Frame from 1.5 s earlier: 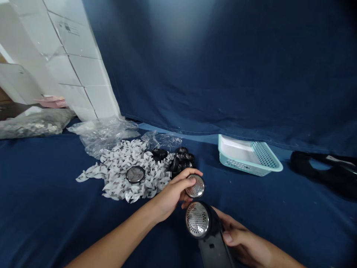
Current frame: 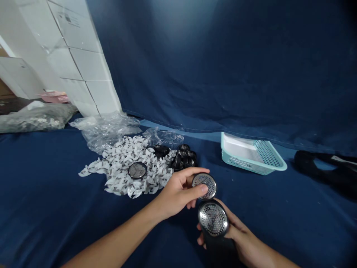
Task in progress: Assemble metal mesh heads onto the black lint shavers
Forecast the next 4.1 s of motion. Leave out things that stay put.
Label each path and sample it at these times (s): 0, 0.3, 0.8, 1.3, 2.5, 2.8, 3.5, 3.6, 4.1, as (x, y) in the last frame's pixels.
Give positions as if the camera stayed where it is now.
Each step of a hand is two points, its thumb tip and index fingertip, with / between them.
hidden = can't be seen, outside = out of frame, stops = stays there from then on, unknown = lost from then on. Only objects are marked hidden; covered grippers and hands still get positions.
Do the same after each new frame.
black lint shaver: (218, 236) (217, 235) (221, 227) (221, 225) (222, 217) (222, 215) stops
round metal mesh head: (204, 186) (203, 185) (201, 186) (199, 188) (202, 189) (203, 191) (203, 201) (203, 201) (206, 211)
left hand: (209, 188)/(210, 174) (210, 190)/(206, 174) (209, 189)/(206, 175) (206, 187)/(209, 175) (205, 183)/(210, 175) (207, 185)/(202, 179) (208, 191)/(207, 190) (208, 191)/(208, 190) (215, 196)/(204, 191)
right hand: (216, 227)/(204, 199) (217, 224)/(206, 198) (220, 212)/(209, 206) (220, 209)/(210, 204) (220, 203)/(210, 198) (220, 202)/(211, 197) (219, 202)/(212, 190) (219, 202)/(212, 190) (219, 203)/(214, 187)

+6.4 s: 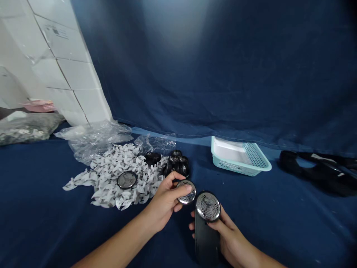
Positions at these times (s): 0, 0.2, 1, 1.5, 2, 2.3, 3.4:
black lint shaver: (208, 227) (207, 228) (206, 230) (207, 232) stops
round metal mesh head: (186, 192) (186, 192) (187, 186) (190, 185) (187, 187) (186, 189) hidden
left hand: (192, 186)/(185, 181) (191, 185)/(181, 183) (190, 184)/(190, 175) (191, 186)/(192, 175) (191, 192)/(188, 177) (193, 192)/(190, 179) (175, 174)/(171, 164)
right hand: (207, 215)/(205, 196) (207, 218)/(204, 196) (205, 220)/(200, 197) (205, 222)/(199, 199) (205, 222)/(199, 200) (204, 224)/(198, 201) (204, 229)/(198, 200)

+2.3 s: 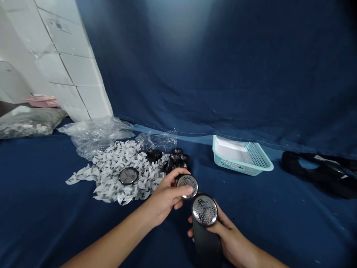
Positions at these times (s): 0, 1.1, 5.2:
black lint shaver: (206, 231) (204, 230) (198, 191)
left hand: (194, 189)/(191, 176) (176, 171)/(172, 161) (202, 233)/(201, 187)
right hand: (205, 221)/(199, 198) (204, 225)/(198, 197) (293, 164)/(280, 153)

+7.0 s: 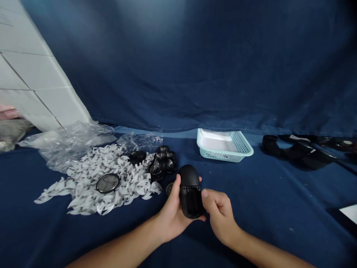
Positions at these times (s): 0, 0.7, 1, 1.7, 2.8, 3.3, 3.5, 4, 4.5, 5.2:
black lint shaver: (191, 192) (186, 191) (186, 192) (183, 193) (189, 187) (190, 184) (190, 184) (191, 185) (190, 184) (193, 186)
left hand: (181, 176)/(201, 181) (176, 176)/(199, 183) (178, 176)/(199, 193) (180, 179)/(197, 192) (186, 183)/(193, 182) (186, 184)/(194, 183) (187, 184)/(193, 183) (188, 186)/(192, 184) (187, 186)/(193, 187) (190, 188)/(194, 186)
right hand: (202, 194)/(212, 217) (188, 210)/(201, 179) (185, 212)/(196, 177) (180, 227)/(192, 178) (190, 222)/(196, 173) (190, 209)/(199, 173) (191, 209)/(199, 174) (191, 210)/(199, 174) (190, 209)/(199, 173) (195, 201)/(200, 174)

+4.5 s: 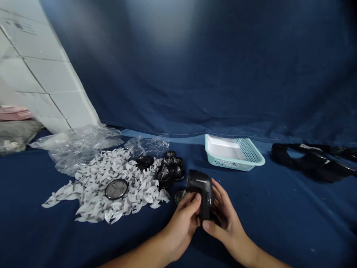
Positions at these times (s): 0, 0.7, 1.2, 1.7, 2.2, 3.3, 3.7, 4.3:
black lint shaver: (203, 193) (206, 195) (211, 201) (212, 205) (209, 205) (203, 188) (201, 185) (201, 184)
left hand: (200, 195)/(206, 196) (203, 198)/(207, 195) (205, 200)/(205, 190) (210, 208)/(199, 192) (206, 204)/(199, 191) (201, 203)/(193, 180) (199, 198)/(191, 176) (202, 199)/(195, 176)
right hand: (205, 221)/(212, 182) (209, 212)/(213, 183) (220, 204)/(214, 183) (212, 201)/(210, 184) (209, 198)/(208, 182) (211, 202)/(203, 183) (210, 210)/(201, 188) (213, 209)/(207, 181)

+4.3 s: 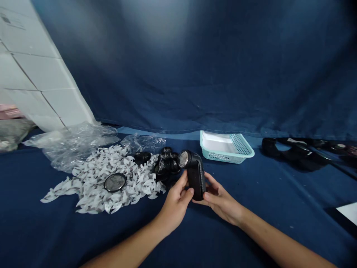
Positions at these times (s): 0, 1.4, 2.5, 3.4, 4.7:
black lint shaver: (194, 174) (197, 177) (201, 178) (201, 181) (201, 185)
left hand: (195, 188)/(189, 168) (195, 202)/(199, 176) (191, 190)/(192, 175) (192, 191)/(190, 173) (192, 185)/(178, 168)
right hand: (205, 195)/(200, 172) (199, 196)/(201, 171) (207, 182)/(200, 178) (207, 185)/(200, 181) (208, 186)/(197, 186)

